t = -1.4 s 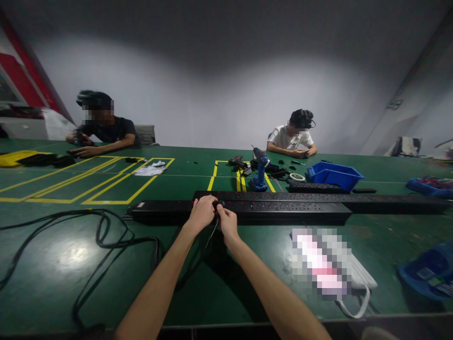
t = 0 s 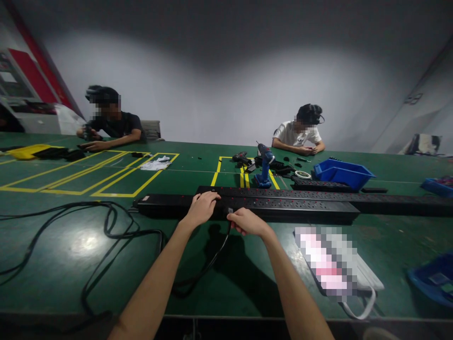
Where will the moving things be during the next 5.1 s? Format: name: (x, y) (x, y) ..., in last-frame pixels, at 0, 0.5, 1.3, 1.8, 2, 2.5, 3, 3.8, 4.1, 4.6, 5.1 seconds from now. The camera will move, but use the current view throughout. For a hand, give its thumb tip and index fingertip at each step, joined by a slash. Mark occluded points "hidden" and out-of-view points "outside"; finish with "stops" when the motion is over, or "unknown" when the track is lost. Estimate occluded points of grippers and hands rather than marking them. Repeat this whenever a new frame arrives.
long black power strip: (248, 208) (248, 208) (248, 208) (248, 208) (248, 208) (244, 208) (240, 208) (236, 208) stops
left hand: (214, 200)/(221, 198) (223, 209)/(221, 198) (223, 210)/(226, 198) (226, 211)/(225, 197) (225, 211)/(225, 197) (224, 211)/(224, 197) (217, 210)/(217, 197) (214, 211)/(213, 196) (214, 211)/(213, 196) (211, 210)/(210, 196) (213, 210)/(197, 188)
right hand: (227, 217)/(234, 227) (249, 213)/(252, 218) (263, 199)/(263, 194) (272, 199)/(273, 198) (272, 200)/(271, 199) (271, 199)/(269, 201) (262, 200)/(261, 201) (259, 199)/(258, 201) (259, 200)/(257, 201) (256, 198)/(255, 199) (256, 198)/(255, 196)

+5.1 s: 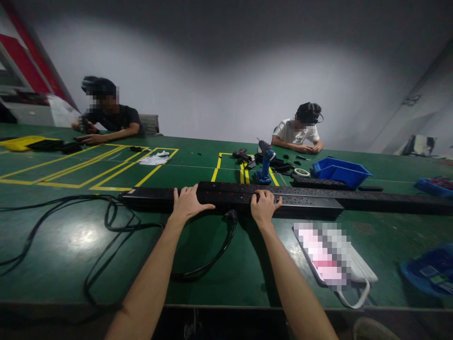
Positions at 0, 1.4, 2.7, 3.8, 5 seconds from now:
black power cord with plug: (231, 216) (231, 216) (233, 216) (216, 194) (218, 195)
left hand: (214, 205)/(198, 183) (215, 204)/(200, 184) (231, 219)/(246, 205) (223, 193)/(221, 186) (224, 194)/(224, 189)

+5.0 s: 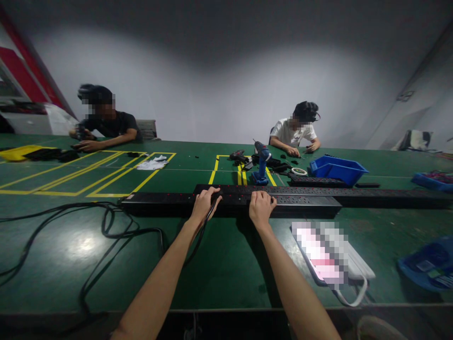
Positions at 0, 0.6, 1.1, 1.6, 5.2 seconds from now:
left hand: (220, 197)/(220, 191) (220, 197)/(221, 191) (222, 198)/(222, 192) (221, 199)/(221, 193) (229, 183)/(227, 179)
right hand: (256, 192)/(253, 193) (256, 192)/(253, 193) (256, 192)/(253, 194) (252, 189)/(249, 190) (219, 185)/(218, 183)

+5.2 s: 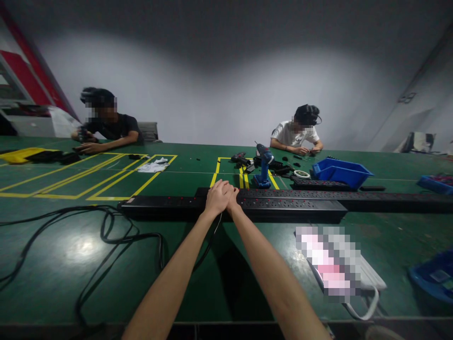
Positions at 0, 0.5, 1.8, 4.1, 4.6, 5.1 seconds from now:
left hand: (232, 187)/(229, 182) (221, 193)/(223, 184) (223, 211)/(221, 198) (215, 209)/(221, 197) stops
right hand: (220, 188)/(220, 187) (218, 188)/(218, 188) (229, 215)/(227, 216) (221, 200)/(216, 211) (223, 202)/(223, 212) (221, 199)/(220, 210)

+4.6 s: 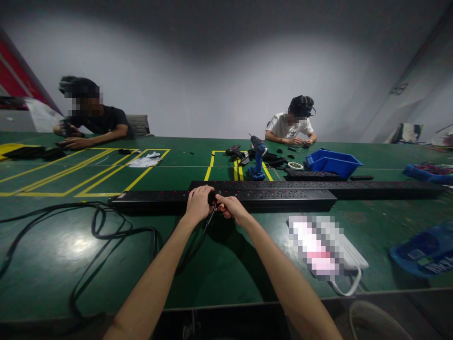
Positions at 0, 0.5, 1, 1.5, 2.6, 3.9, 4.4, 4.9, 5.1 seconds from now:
black power cord with plug: (212, 197) (212, 197) (213, 196) (213, 197) (213, 196) (222, 196) (220, 212) stops
left hand: (211, 203)/(215, 190) (211, 200)/(215, 190) (210, 200)/(215, 190) (211, 199)/(216, 189) (210, 198)/(215, 190) (217, 205)/(216, 192) (212, 206)/(212, 189) (209, 202)/(197, 182) (210, 204)/(193, 178)
right hand: (216, 194)/(217, 204) (214, 191)/(214, 202) (214, 194)/(213, 203) (214, 192)/(214, 202) (214, 194)/(212, 203) (222, 195)/(222, 204) (219, 220)/(224, 226) (256, 183)/(255, 188) (275, 185)/(278, 184)

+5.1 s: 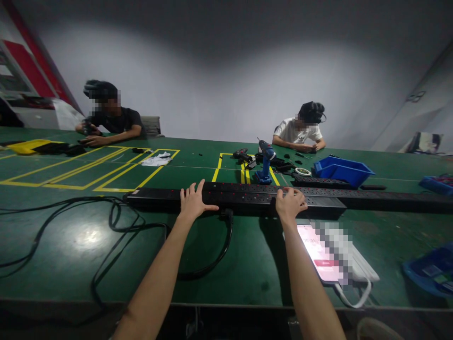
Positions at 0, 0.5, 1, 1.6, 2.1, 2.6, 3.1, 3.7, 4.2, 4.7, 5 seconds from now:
long black power strip: (236, 202) (236, 203) (230, 203) (226, 202) stops
black power cord with plug: (226, 215) (226, 215) (226, 215) (226, 215) (226, 215) (226, 215) (226, 215) (226, 215) (228, 217) (220, 196) (220, 195)
left hand: (218, 205)/(203, 180) (217, 205)/(203, 180) (211, 204)/(197, 182) (205, 204)/(194, 190) (204, 204)/(193, 190) (204, 204)/(195, 190) (204, 203)/(198, 188) (215, 204)/(212, 186) (227, 222)/(243, 216) (224, 198)/(230, 192) (225, 196)/(229, 188)
right hand: (283, 190)/(285, 189) (280, 194)/(280, 192) (273, 195)/(273, 192) (267, 195)/(268, 192) (266, 195)/(267, 192) (267, 194)/(266, 192) stops

